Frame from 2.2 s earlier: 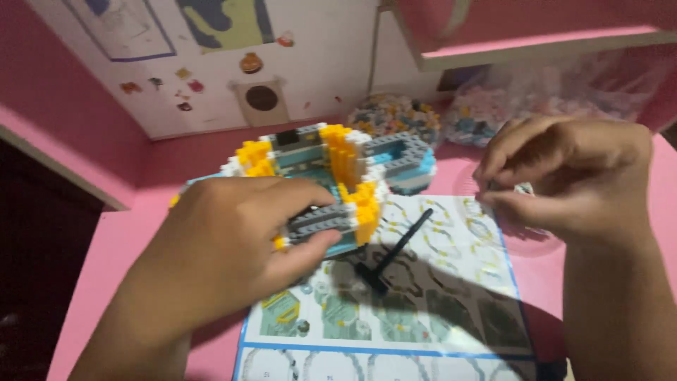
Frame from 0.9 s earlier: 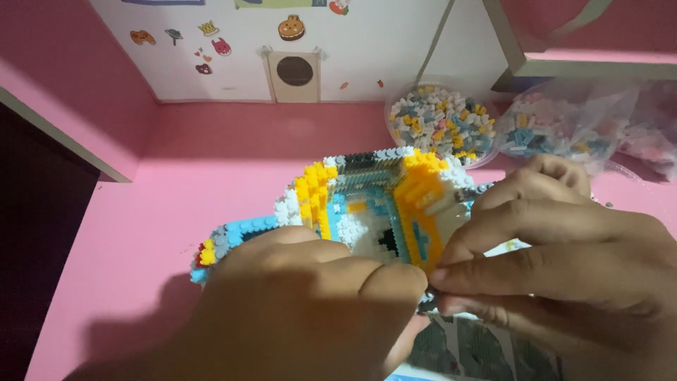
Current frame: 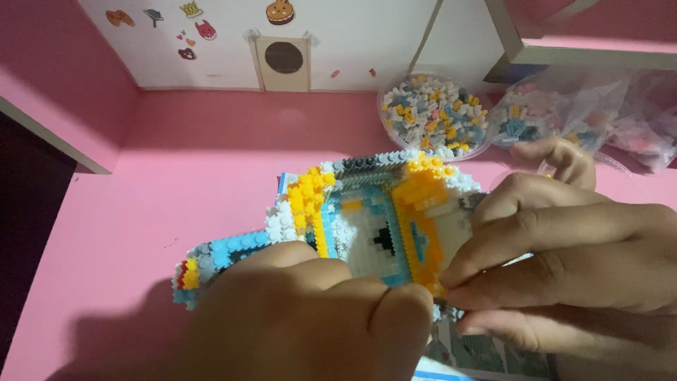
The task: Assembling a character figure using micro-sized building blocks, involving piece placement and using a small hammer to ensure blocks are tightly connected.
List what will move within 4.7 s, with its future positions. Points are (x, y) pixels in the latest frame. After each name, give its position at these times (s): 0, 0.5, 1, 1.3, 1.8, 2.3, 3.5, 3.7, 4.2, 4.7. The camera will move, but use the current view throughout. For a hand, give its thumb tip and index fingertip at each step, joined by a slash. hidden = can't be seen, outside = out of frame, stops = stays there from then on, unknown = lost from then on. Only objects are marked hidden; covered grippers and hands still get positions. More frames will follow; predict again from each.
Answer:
multicolored micro-block figure: (360, 233) (359, 234) (362, 234) (364, 234) (363, 213) (376, 199) (355, 185) stops
small black hammer: (427, 282) (427, 282) (427, 282) (427, 282) (427, 282) (427, 282) (539, 283) (531, 227) (511, 215) (585, 205)
small grey block: (446, 310) (446, 313) (446, 310) (449, 313) (441, 271) hidden hidden hidden hidden hidden
left hand: (369, 350)/(371, 341) (385, 336)/(379, 338) (382, 343)/(382, 336) (388, 342)/(384, 334) (397, 272)/(379, 288) (425, 255)/(402, 226) (402, 255)/(372, 216) (412, 258)/(369, 221) (399, 262)/(363, 230) (399, 262)/(368, 230)
right hand: (448, 326)/(435, 290) (461, 314)/(450, 284) (447, 307)/(441, 314) (439, 294)/(439, 319) (460, 293)/(437, 267) (461, 273)/(442, 255) (589, 288)/(562, 290) (631, 263)/(577, 265) (636, 259)/(616, 238) outside

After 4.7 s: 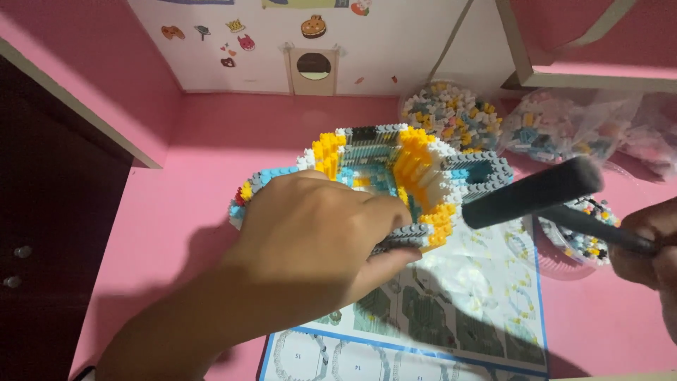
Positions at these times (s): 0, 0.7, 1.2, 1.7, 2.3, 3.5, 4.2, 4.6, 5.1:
multicolored micro-block figure: (376, 188) (379, 188) (399, 211) (400, 239) (406, 254) (386, 218) (370, 191) (373, 184) (378, 193)
small black hammer: (571, 217) (616, 201) (603, 158) (584, 171) (571, 184) (548, 183) (507, 190) (480, 195) (421, 210)
left hand: (413, 257)/(388, 229) (418, 248)/(388, 230) (399, 255)/(390, 221) (395, 238)/(402, 236) (423, 251)/(423, 246) (296, 238)/(257, 177) (354, 256)/(329, 202) (349, 246)/(330, 197) (346, 249)/(329, 196)
right hand: (650, 249)/(665, 275) (650, 224)/(625, 247) (577, 198)/(554, 208) (568, 210)/(555, 222) (561, 212)/(562, 243) (539, 228)/(534, 224) (539, 226)/(527, 222) (545, 227)/(539, 220) (510, 242)/(512, 235)

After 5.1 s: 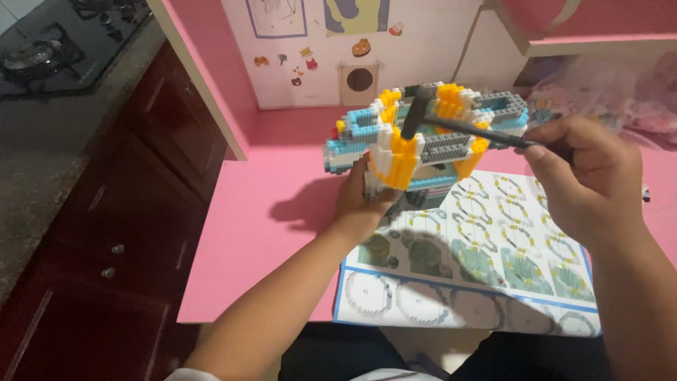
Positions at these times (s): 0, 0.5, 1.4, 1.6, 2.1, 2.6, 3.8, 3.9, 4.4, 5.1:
multicolored micro-block figure: (423, 143) (423, 146) (419, 148) (420, 146) (420, 145) (414, 146) (411, 146) (407, 147) (414, 152) (443, 135)
small black hammer: (460, 127) (480, 128) (514, 134) (523, 129) (573, 115) (500, 129) (593, 88) (585, 94) (563, 95) (516, 231)
left hand: (401, 188)/(384, 154) (400, 191)/(380, 159) (397, 191)/(381, 159) (398, 191)/(381, 161) (401, 189)/(384, 163) (400, 189)/(385, 159) (378, 172)/(351, 147) (377, 175)/(349, 144) (391, 192)/(372, 170) (437, 185)/(416, 149)
right hand: (531, 148)/(532, 143) (554, 145)/(556, 148) (587, 166)/(584, 182) (594, 158)/(589, 166) (628, 135)/(628, 132) (561, 136)/(555, 134) (567, 138)/(552, 152) (559, 145)/(541, 152) (570, 139)/(556, 145) (549, 198)/(573, 204)

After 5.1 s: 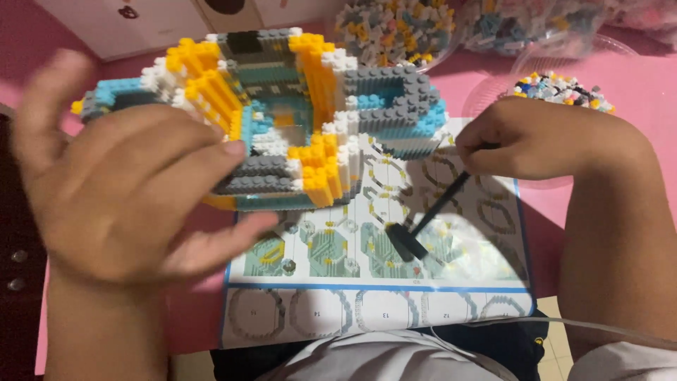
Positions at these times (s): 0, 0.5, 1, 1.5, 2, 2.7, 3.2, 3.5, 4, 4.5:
multicolored micro-block figure: (270, 122) (238, 86) (250, 91) (247, 94) (247, 94) (243, 96) (256, 104) (242, 105) (234, 115) (243, 129)
small black hammer: (432, 214) (416, 200) (411, 204) stops
left hand: (267, 212)/(225, 154) (263, 159)/(229, 117) (243, 179)/(211, 129) (249, 178)/(214, 127) (253, 185)/(210, 140) (259, 194)/(222, 146) (256, 190)/(208, 154) (251, 184)/(220, 153) (250, 199)/(239, 162) (291, 207)/(254, 188)
right hand: (477, 162)/(506, 169) (470, 169)/(459, 181) (500, 158)/(498, 153) (409, 221)/(398, 203) (412, 213)/(402, 155) (396, 219)/(394, 135) (459, 138)/(465, 125) (491, 71)/(492, 74) (410, 41)/(395, 56) (419, 27)/(416, 36)

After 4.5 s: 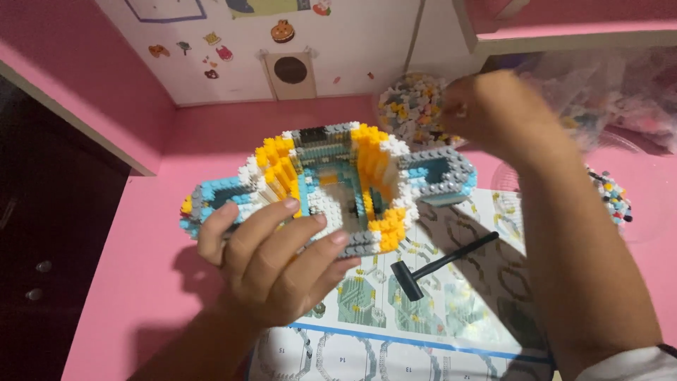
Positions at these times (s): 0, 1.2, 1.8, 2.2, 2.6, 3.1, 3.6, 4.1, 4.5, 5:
multicolored micro-block figure: (328, 190) (326, 212) (324, 212) (324, 212) (327, 214) (329, 216) (336, 222) (343, 227) stops
small white block: hidden hidden (391, 257) (396, 267) (403, 269) (403, 272) (406, 278) (415, 285) (416, 284) hidden
left hand: (356, 258)/(332, 239) (370, 291)/(380, 266) (350, 283)/(363, 263) (340, 281)/(362, 269) (347, 286)/(369, 272) (344, 275)/(369, 281) (395, 291)/(370, 283) (374, 299)/(368, 304) (402, 288)/(378, 290) (396, 289)/(372, 298)
right hand: (455, 116)/(452, 122) (382, 271)/(374, 239) (388, 262)/(384, 246) (401, 271)/(384, 250) (412, 276)/(392, 249) (405, 274)/(391, 251) (407, 275)/(404, 263) (415, 289)/(411, 270) (414, 282)/(408, 263) (418, 282)/(409, 265)

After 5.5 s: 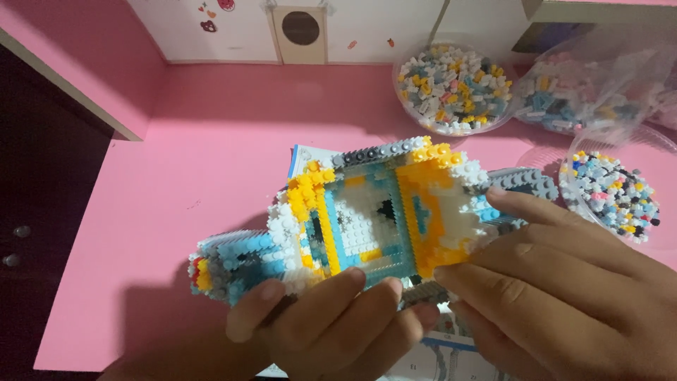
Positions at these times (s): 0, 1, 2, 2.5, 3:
multicolored micro-block figure: (368, 220) (354, 155) stops
small black hammer: hidden (453, 257) (533, 65) (483, 114) (502, 104)
left hand: (436, 310)/(393, 313) (386, 197)/(382, 174) (388, 201)/(371, 164) (382, 208)/(372, 169) (384, 212)/(367, 175)
right hand: (449, 293)/(447, 273) (507, 253)/(487, 217) (630, 65)/(603, 60) (592, 111)/(564, 83) (590, 114)/(559, 88)

